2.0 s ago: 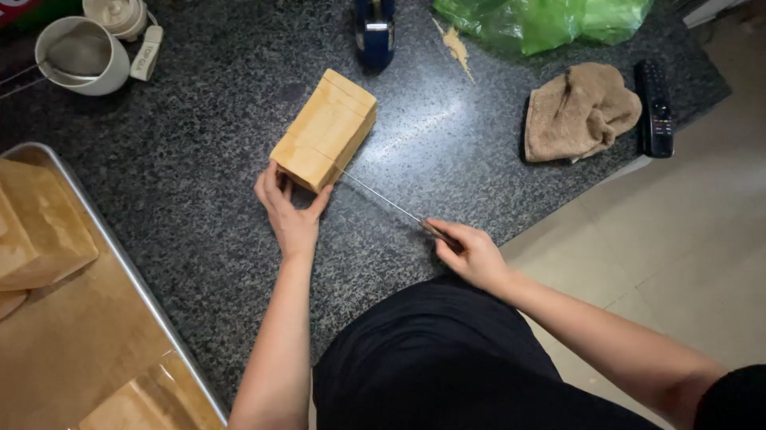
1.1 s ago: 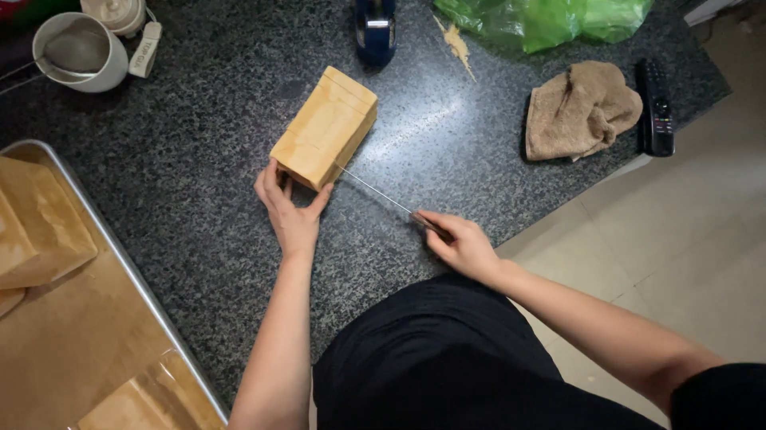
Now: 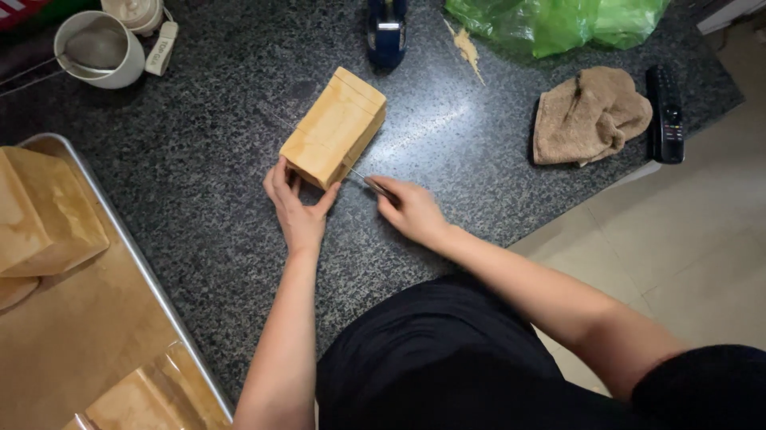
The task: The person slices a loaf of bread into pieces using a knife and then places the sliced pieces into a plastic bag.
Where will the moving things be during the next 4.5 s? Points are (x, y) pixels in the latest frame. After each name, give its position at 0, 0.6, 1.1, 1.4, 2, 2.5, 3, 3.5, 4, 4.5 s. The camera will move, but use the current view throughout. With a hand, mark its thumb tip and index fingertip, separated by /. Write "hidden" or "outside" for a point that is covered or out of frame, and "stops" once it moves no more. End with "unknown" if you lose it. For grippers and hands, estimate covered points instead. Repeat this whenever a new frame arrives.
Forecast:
long bread knife: (342, 166) (379, 191) (357, 176) (381, 192) (372, 187) (336, 162) (380, 193) (349, 173) (355, 175) (381, 193)
right hand: (379, 197)/(370, 177) (428, 233)/(419, 211) (398, 213)/(389, 192) (427, 231)/(421, 212) (418, 225)/(411, 208) (369, 193)/(363, 175) (425, 235)/(415, 214) (387, 210)/(377, 190) (390, 207)/(381, 190) (428, 233)/(419, 214)

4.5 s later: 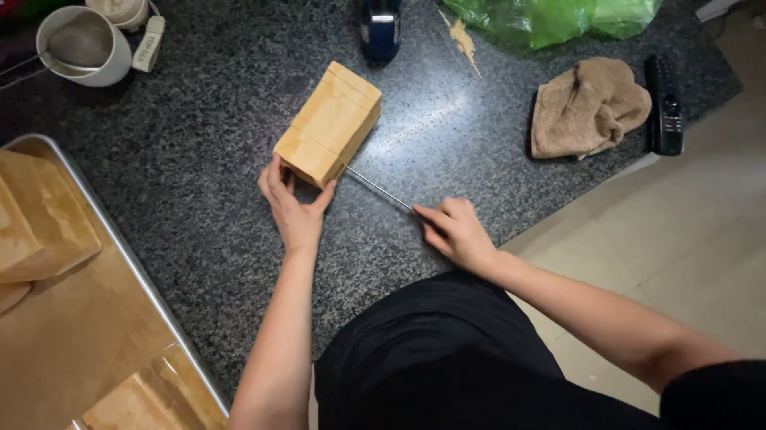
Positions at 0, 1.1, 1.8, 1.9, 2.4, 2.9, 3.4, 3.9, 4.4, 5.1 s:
long bread knife: (378, 189) (354, 172) (379, 188) (364, 179) (370, 183) (341, 165) (385, 194) (332, 158) (367, 183) (374, 186)
right hand: (426, 229)/(417, 210) (394, 209)/(385, 190) (426, 229)/(418, 211) (406, 216)/(396, 198) (414, 221)/(404, 203) (376, 199)/(366, 180) (430, 232)/(423, 214) (370, 193)/(359, 173) (410, 225)/(398, 204) (422, 229)/(409, 210)

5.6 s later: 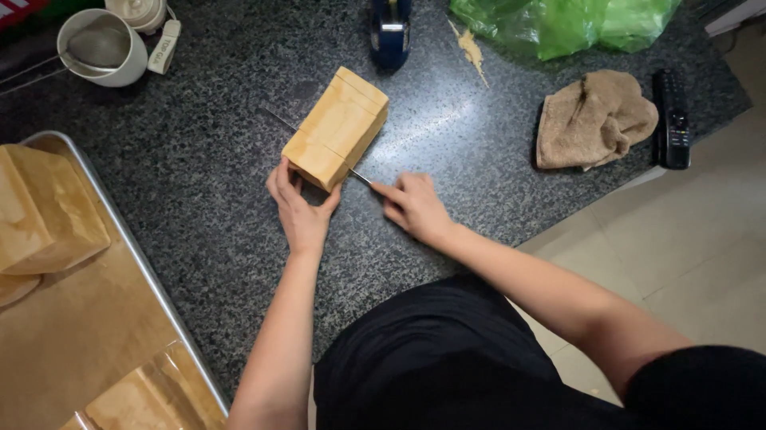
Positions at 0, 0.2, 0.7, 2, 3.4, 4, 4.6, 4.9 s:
long bread knife: (347, 167) (379, 192) (341, 160) (371, 196) (320, 165) (378, 202) (343, 179) (354, 186)
right hand: (385, 207)/(373, 187) (424, 235)/(413, 215) (398, 216)/(388, 193) (432, 245)/(422, 221) (370, 202)/(363, 185) (434, 250)/(429, 231) (393, 221)/(390, 205) (424, 248)/(422, 230)

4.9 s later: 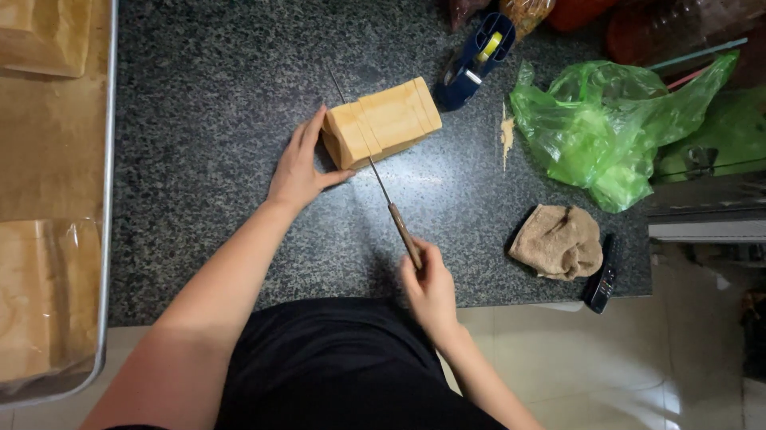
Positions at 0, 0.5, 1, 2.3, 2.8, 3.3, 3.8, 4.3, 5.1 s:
long bread knife: (376, 172) (373, 168) (373, 162) (379, 182) (365, 146) (386, 202) (360, 143) (383, 203) (387, 205)
left hand: (350, 178)/(320, 105) (350, 176)/(321, 106) (353, 178)/(322, 108) (352, 178)/(321, 110) (354, 179)/(323, 111) (353, 178)/(322, 111) (352, 180)/(322, 112) (352, 181)/(321, 112) (353, 176)/(317, 122)
right hand: (406, 260)/(411, 244) (395, 224)/(397, 206) (394, 216)/(397, 202) (401, 239)/(402, 222) (383, 199)/(385, 183) (407, 265)/(411, 246) (377, 196)/(381, 180) (403, 262)/(406, 245) (406, 267)/(410, 249)

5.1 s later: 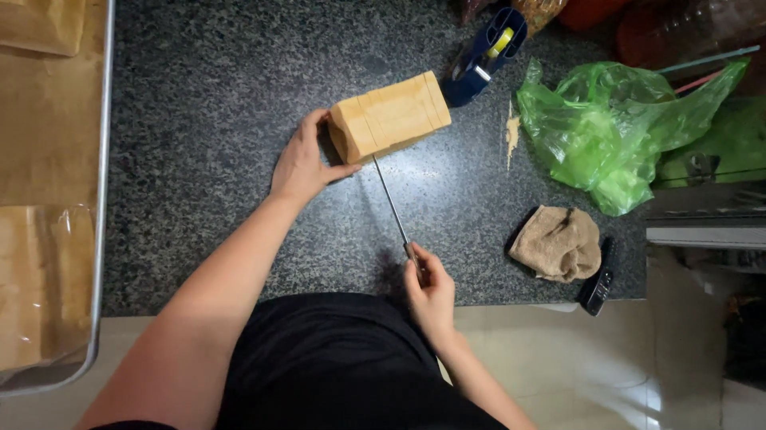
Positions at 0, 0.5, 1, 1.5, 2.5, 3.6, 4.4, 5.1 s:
long bread knife: (390, 199) (368, 145) (380, 178) (384, 179) (495, 186) (477, 165) (469, 174) (472, 173)
golden rectangular bread loaf: (389, 117) (389, 121) (390, 120) (392, 119) (375, 130) (386, 119) (394, 116) (394, 118)
right hand: (408, 264)/(412, 245) (383, 201)/(387, 185) (398, 235)/(400, 219) (402, 234)/(404, 218) (467, 239)/(475, 238) stops

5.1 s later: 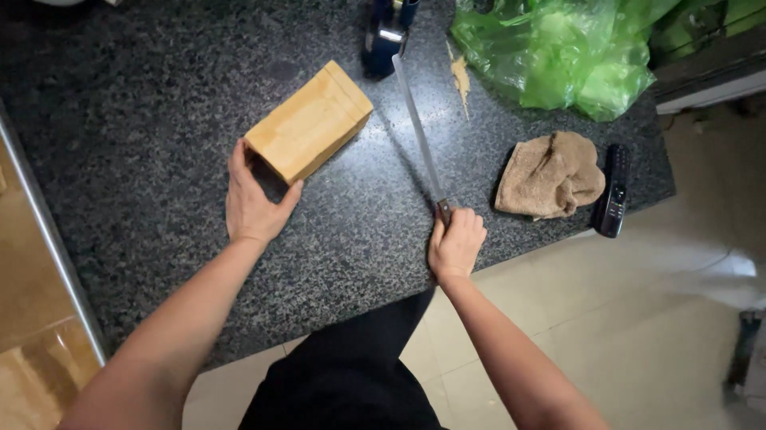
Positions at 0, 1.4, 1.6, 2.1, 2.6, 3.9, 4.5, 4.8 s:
long bread knife: (424, 146) (320, 170) (319, 185) (342, 206) (295, 160) (285, 152) (327, 198) (282, 145)
left hand: (299, 183)/(237, 139) (297, 186)/(262, 149) (296, 188)/(259, 150) (297, 190)/(251, 146) (293, 192)/(246, 147) (293, 189)/(242, 144) stops
right hand: (439, 214)/(448, 213) (374, 252)/(375, 229) (370, 251)/(370, 229) (390, 274)/(390, 253) (337, 218)/(336, 197) (329, 208)/(327, 190) (364, 252)/(363, 234) (323, 201)/(322, 183)

